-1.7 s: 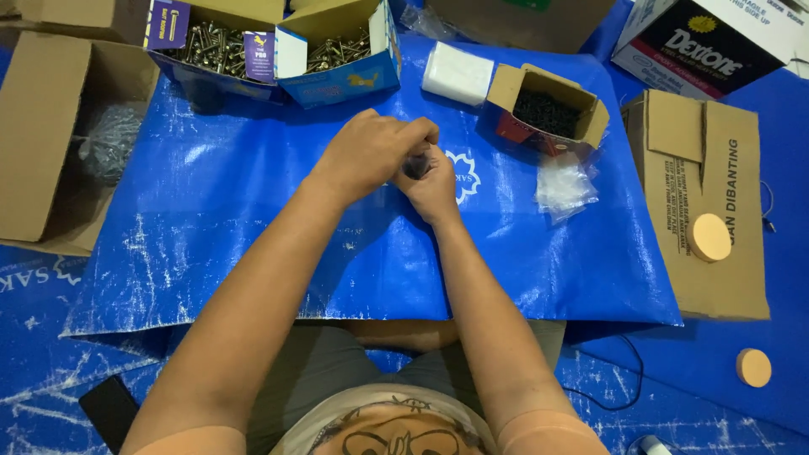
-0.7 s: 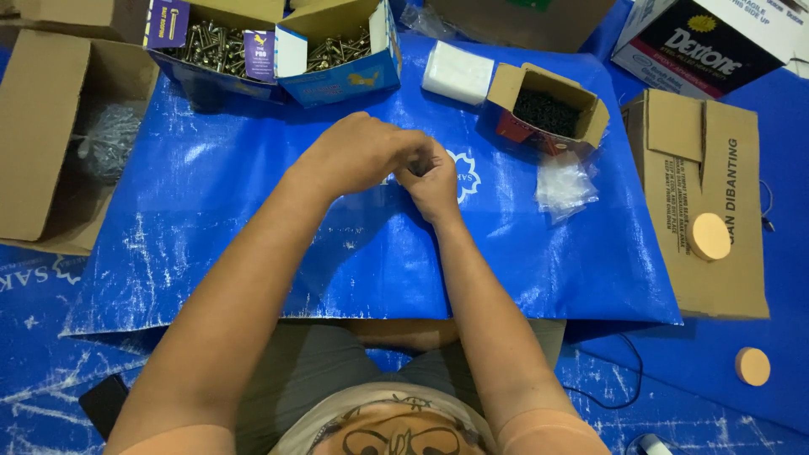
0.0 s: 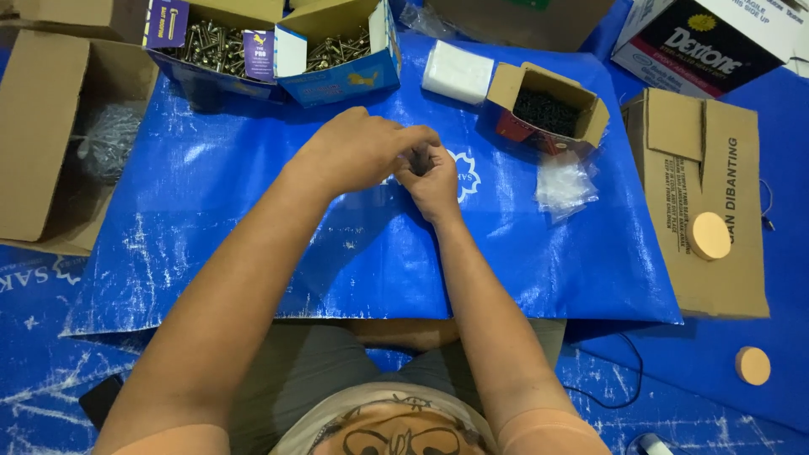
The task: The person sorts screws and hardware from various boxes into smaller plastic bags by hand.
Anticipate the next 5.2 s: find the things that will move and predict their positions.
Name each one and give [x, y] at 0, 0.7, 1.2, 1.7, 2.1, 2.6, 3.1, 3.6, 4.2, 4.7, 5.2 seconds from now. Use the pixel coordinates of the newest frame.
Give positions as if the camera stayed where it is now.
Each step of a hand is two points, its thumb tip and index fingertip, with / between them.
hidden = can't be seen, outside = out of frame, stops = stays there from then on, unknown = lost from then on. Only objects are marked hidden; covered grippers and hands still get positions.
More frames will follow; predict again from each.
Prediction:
small clear plastic bag of black screws: [420, 162] [419, 160] [418, 161] [411, 161] [409, 159] [410, 157] [412, 157] [407, 151] [387, 140] [353, 149] [365, 158]
left hand: [400, 159]/[426, 140] [414, 155]/[398, 144] [410, 171]/[404, 167] [391, 165]/[384, 169] [384, 157]/[381, 157] [394, 147]/[403, 143] [411, 161]/[407, 153] [425, 168]/[408, 140] [406, 157]/[390, 125] [376, 156]/[363, 140] [384, 165]/[373, 144]
right hand: [398, 167]/[403, 155] [393, 157]/[402, 152] [393, 163]/[403, 155] [390, 161]/[403, 155] [382, 164]/[402, 149] [380, 160]/[400, 151] [391, 163]/[402, 153] [392, 154]/[416, 143] [391, 157]/[398, 139] [450, 126]/[454, 113] [543, 108]/[557, 102]

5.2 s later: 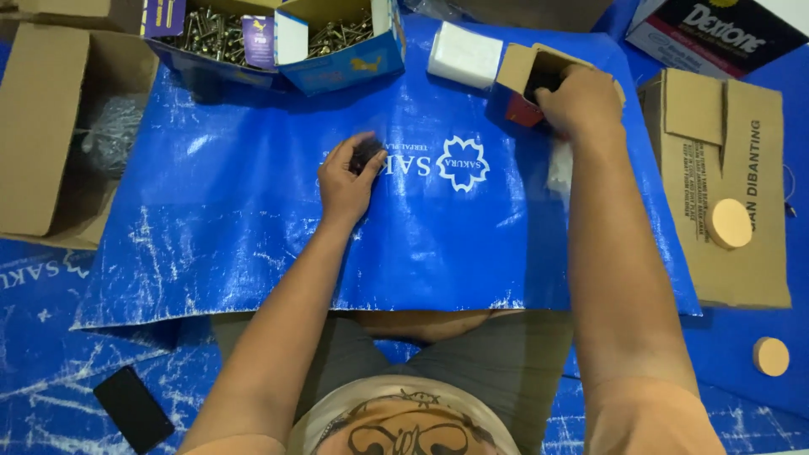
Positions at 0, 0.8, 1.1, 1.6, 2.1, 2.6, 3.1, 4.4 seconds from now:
handful of black screws: hidden hidden hidden hidden hidden hidden [575, 100] [414, 158]
right hand: [549, 94]/[565, 87] [542, 103]/[549, 85] [532, 103]/[545, 88] [543, 102]/[542, 82] [547, 101]/[546, 84] [551, 100]/[551, 92] [564, 95]/[577, 75] [426, 152]/[417, 142]

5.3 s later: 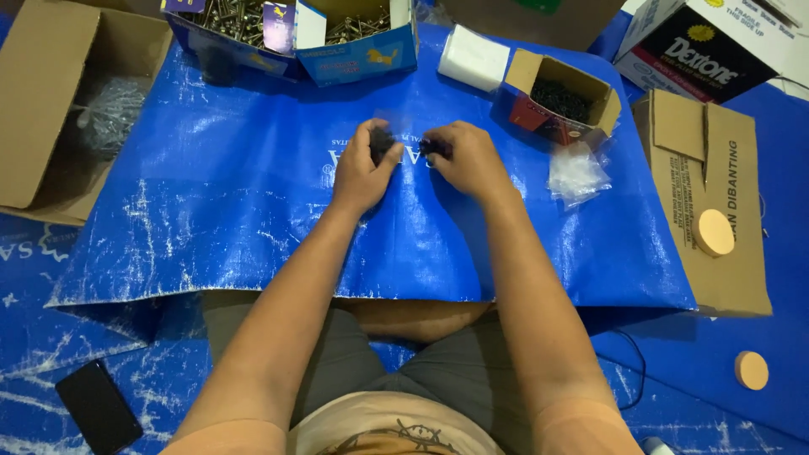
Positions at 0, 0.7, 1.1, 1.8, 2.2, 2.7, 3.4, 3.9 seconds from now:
left hand: [402, 145]/[384, 126] [406, 150]/[388, 135] [412, 153]/[394, 135] [415, 162]/[399, 139] [416, 163]/[399, 137] [415, 162]/[398, 137] [412, 158]/[394, 132] [401, 157]/[395, 129]
right hand: [434, 160]/[429, 138] [440, 157]/[430, 146] [445, 145]/[440, 133] [426, 129]/[419, 116] [415, 129]/[408, 113] [411, 118]/[413, 106] [424, 131]/[424, 102] [402, 154]/[390, 128]

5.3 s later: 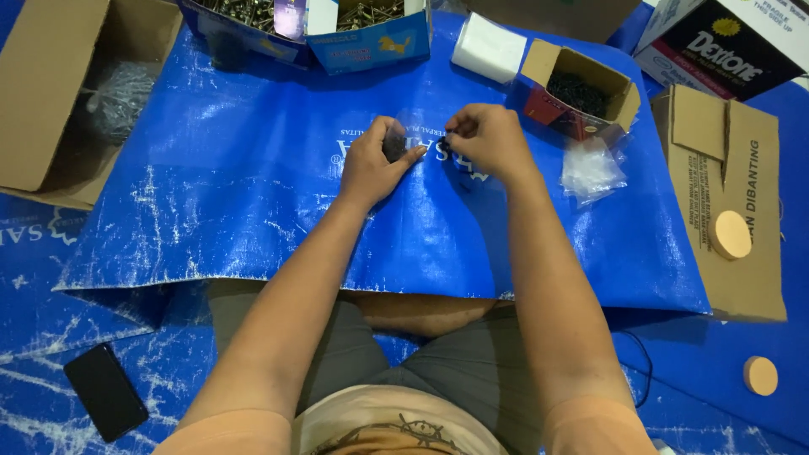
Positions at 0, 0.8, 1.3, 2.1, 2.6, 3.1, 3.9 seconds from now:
right hand: [455, 142]/[454, 130] [418, 113]/[420, 97] [415, 113]/[417, 97] [438, 104]/[441, 95] [451, 155]/[441, 140] [446, 154]/[441, 150] [452, 164]/[439, 152]

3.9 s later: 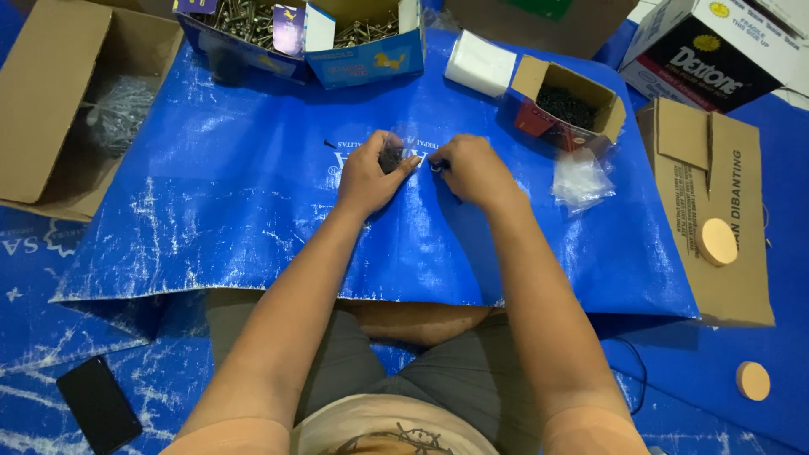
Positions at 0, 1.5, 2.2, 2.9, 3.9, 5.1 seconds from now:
handful of black screws: [439, 164] [409, 119] [409, 120] hidden hidden hidden
right hand: [448, 175]/[436, 163] [409, 128]/[412, 115] [409, 127]/[412, 114] [463, 171]/[458, 132] [451, 172]/[443, 164] [448, 183]/[437, 171]

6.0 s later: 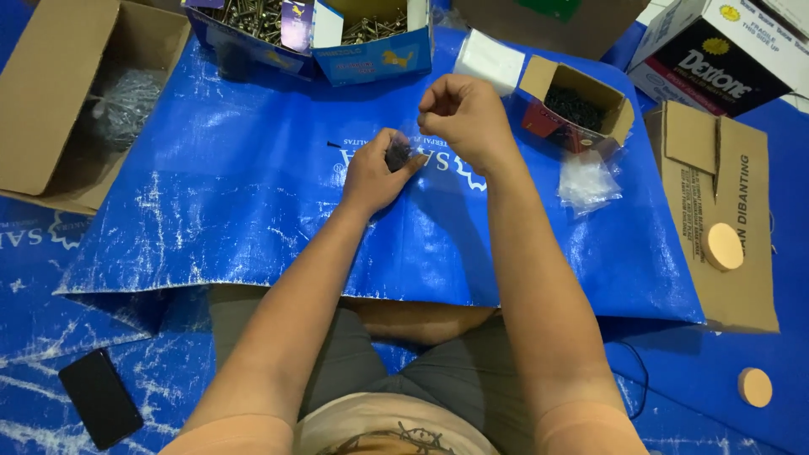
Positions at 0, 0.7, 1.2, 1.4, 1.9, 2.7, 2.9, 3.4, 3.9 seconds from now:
small clear plastic bag of black screws: [398, 153] [398, 152] [399, 152] [400, 152] [400, 149] [457, 128] [495, 129] [461, 145] [458, 148]
left hand: [426, 162]/[405, 144] [426, 162]/[406, 145] [425, 161]/[406, 146] [426, 160]/[406, 146] [426, 157]/[404, 149] [402, 167]/[380, 110] [393, 159]/[377, 112] [316, 161]/[318, 139] [338, 161]/[334, 149]
right hand: [425, 122]/[423, 108] [418, 126]/[416, 113] [416, 120]/[417, 111] [420, 123]/[420, 111] [415, 120]/[414, 108] [460, 116]/[448, 121] [469, 119]/[489, 121] [431, 142]/[448, 141] [428, 145]/[449, 140]

